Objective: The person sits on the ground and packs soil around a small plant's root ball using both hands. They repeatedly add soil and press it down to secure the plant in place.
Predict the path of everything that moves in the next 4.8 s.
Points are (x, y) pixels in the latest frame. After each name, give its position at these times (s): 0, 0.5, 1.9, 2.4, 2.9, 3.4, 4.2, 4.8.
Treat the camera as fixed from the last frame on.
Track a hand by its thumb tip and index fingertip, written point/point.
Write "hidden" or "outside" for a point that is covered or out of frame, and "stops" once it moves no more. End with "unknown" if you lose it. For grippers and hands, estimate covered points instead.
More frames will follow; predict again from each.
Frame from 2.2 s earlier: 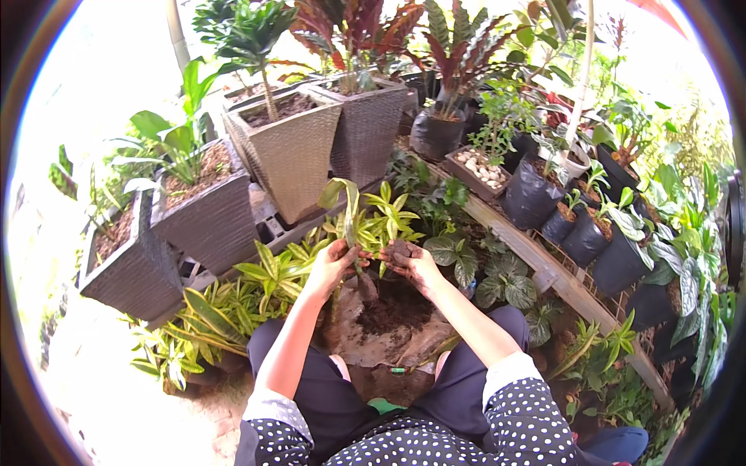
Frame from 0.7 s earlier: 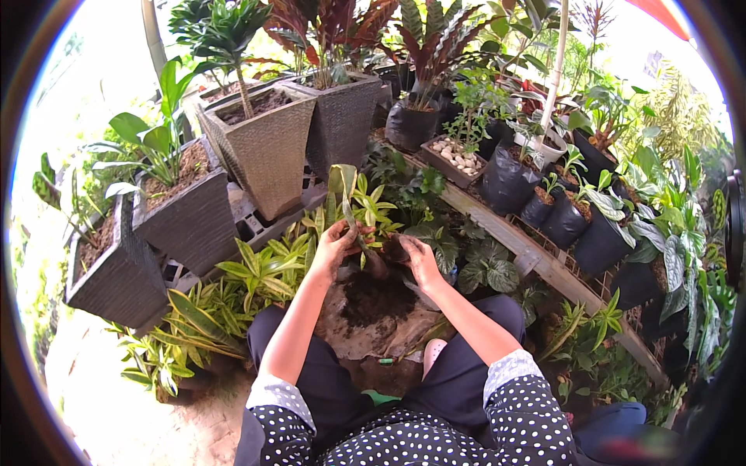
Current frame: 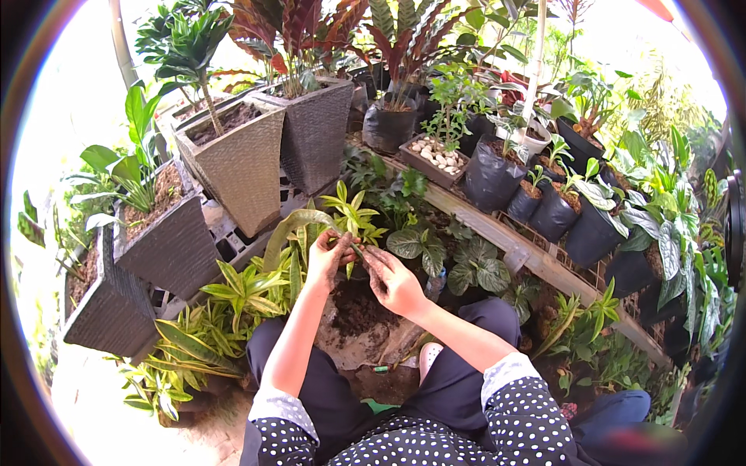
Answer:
left hand: (347, 234)/(344, 236) (341, 234)/(339, 235) (345, 243)/(341, 242) (347, 247)/(343, 246) (339, 245)/(344, 242) (350, 251)/(355, 242) stops
right hand: (373, 276)/(368, 253) (377, 270)/(372, 245) (363, 268)/(366, 254) (357, 268)/(368, 266) (354, 268)/(353, 274) (358, 250)/(360, 285) (351, 262)/(360, 283) (357, 271)/(352, 282)

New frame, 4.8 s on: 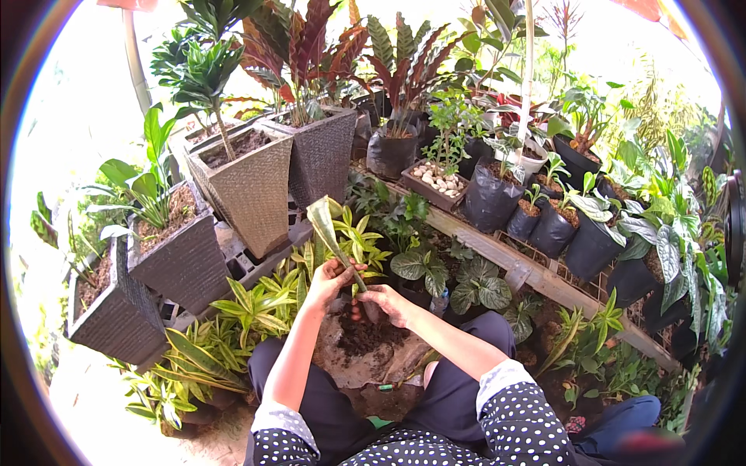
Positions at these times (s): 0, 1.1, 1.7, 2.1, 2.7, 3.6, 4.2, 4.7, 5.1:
long-leaved plant with soil root ball: (346, 262) (347, 256) (349, 259) (335, 253) (268, 319) (251, 323) (314, 291) (350, 280) (357, 294)
left hand: (353, 266)/(354, 261) (354, 268)/(354, 264) (353, 262)/(359, 262) (307, 274)/(318, 264) (276, 323)/(287, 311) (259, 334)/(273, 319) (313, 299)/(327, 283) (363, 283)/(374, 282) (357, 298)/(370, 299)
right hand: (359, 289)/(355, 299) (357, 283)/(360, 293) (356, 280)/(359, 296) (332, 269)/(333, 284) (275, 340)/(260, 318) (276, 354)/(259, 332) (323, 323)/(312, 300) (352, 320)/(379, 282) (359, 330)/(355, 304)

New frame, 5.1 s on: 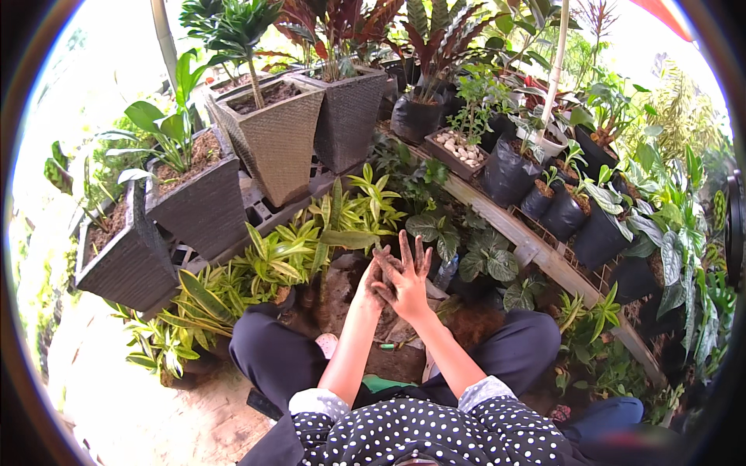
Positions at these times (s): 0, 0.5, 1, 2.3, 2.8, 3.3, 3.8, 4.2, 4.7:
long-leaved plant with soil root ball: (377, 246) (363, 268) (347, 290) (352, 301) (362, 287) (362, 283) (370, 267) (364, 239) (337, 214)
clump of dark soil: hidden hidden hidden hidden hidden (407, 282) (403, 290) (418, 275) (413, 249)
left hand: (376, 250)/(388, 252) (375, 270)/(372, 285) (355, 288)/(357, 300) (361, 306)/(365, 311) (372, 293)/(378, 297) (373, 293)/(377, 295) (375, 278)/(382, 283) (364, 247)/(370, 259) (339, 225)/(346, 234)
right hand: (375, 281)/(375, 254) (381, 307)/(383, 292) (422, 284)/(423, 279) (388, 310)/(385, 297) (402, 286)/(400, 289) (405, 270)/(402, 271) (405, 280)/(400, 277) (414, 262)/(409, 258) (413, 235)/(404, 240)

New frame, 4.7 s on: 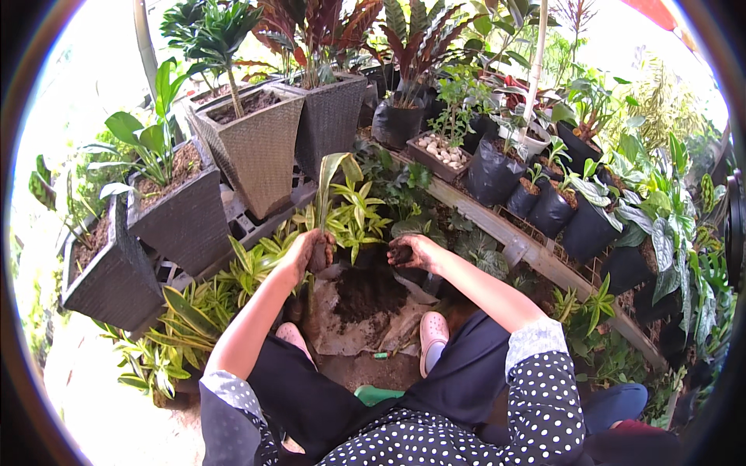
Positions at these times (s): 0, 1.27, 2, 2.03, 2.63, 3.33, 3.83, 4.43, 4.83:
clump of dark soil: (400, 254) (387, 236) (376, 234) (376, 234) (377, 234) (374, 233) (372, 231) (376, 230) (401, 221)
left hand: (323, 233)/(330, 241) (321, 225)/(329, 237) (317, 228)/(329, 242) (318, 228)/(330, 241) (323, 223)/(335, 236) (322, 223)/(334, 235) (352, 239)/(342, 241) (345, 233)/(342, 233) (343, 227)/(335, 228)
right hand: (399, 240)/(390, 245) (389, 225)/(382, 226) (377, 225)/(368, 227) (378, 223)/(368, 226) (380, 228)/(372, 224) (374, 224)/(367, 224) (380, 214)/(361, 223) (384, 209)/(367, 220) (404, 205)/(395, 212)

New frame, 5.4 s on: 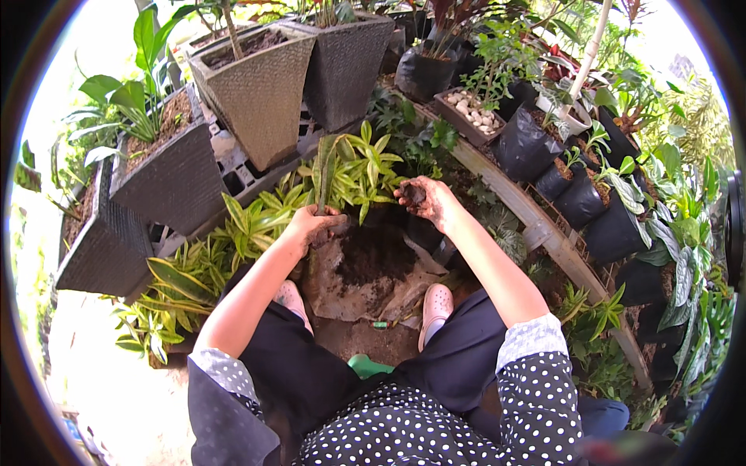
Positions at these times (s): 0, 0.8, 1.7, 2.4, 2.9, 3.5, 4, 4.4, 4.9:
long-leaved plant with soil root ball: (322, 203) (305, 224) (325, 183) (332, 171) (334, 167) (330, 156) (325, 153) (335, 152) (330, 148)
clump of dark soil: (413, 195) (380, 202) (378, 193) (380, 191) (369, 177) hidden hidden hidden hidden
left hand: (344, 218)/(334, 216) (320, 249)/(313, 237) (325, 189)/(340, 189) (333, 178)/(349, 176) (311, 165)/(352, 169) (326, 161)/(357, 162) (335, 156)/(344, 167) (346, 158)/(353, 169) (329, 152)/(348, 167)
right hand: (416, 177)/(404, 184) (373, 190)/(371, 189) (379, 182)/(372, 181) (380, 183)/(373, 179) (378, 176)/(379, 154) (345, 199)/(346, 161) (334, 221)/(364, 135) (348, 221)/(353, 174) (366, 189)/(363, 167)

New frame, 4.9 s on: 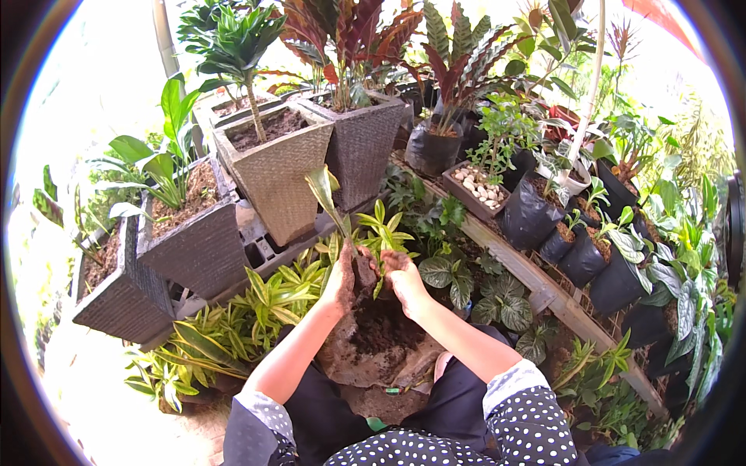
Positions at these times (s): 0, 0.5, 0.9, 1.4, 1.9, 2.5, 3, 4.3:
long-leaved plant with soil root ball: (349, 236) (355, 238) (348, 244) (358, 273) (353, 294) (358, 292) (362, 291) (390, 296)
left hand: (347, 240)/(365, 254) (349, 246)/(372, 241) (340, 252)/(364, 239) (352, 282)/(386, 274) (354, 295)/(371, 300) (359, 301)/(381, 320) (357, 301)/(379, 319) (384, 295)/(416, 300)
right hand: (381, 274)/(378, 253) (360, 278)/(365, 250) (355, 281)/(360, 251) (372, 318)/(383, 287) (361, 339)/(369, 308) (369, 342)/(374, 320) (374, 342)/(373, 322) (395, 328)/(406, 309)

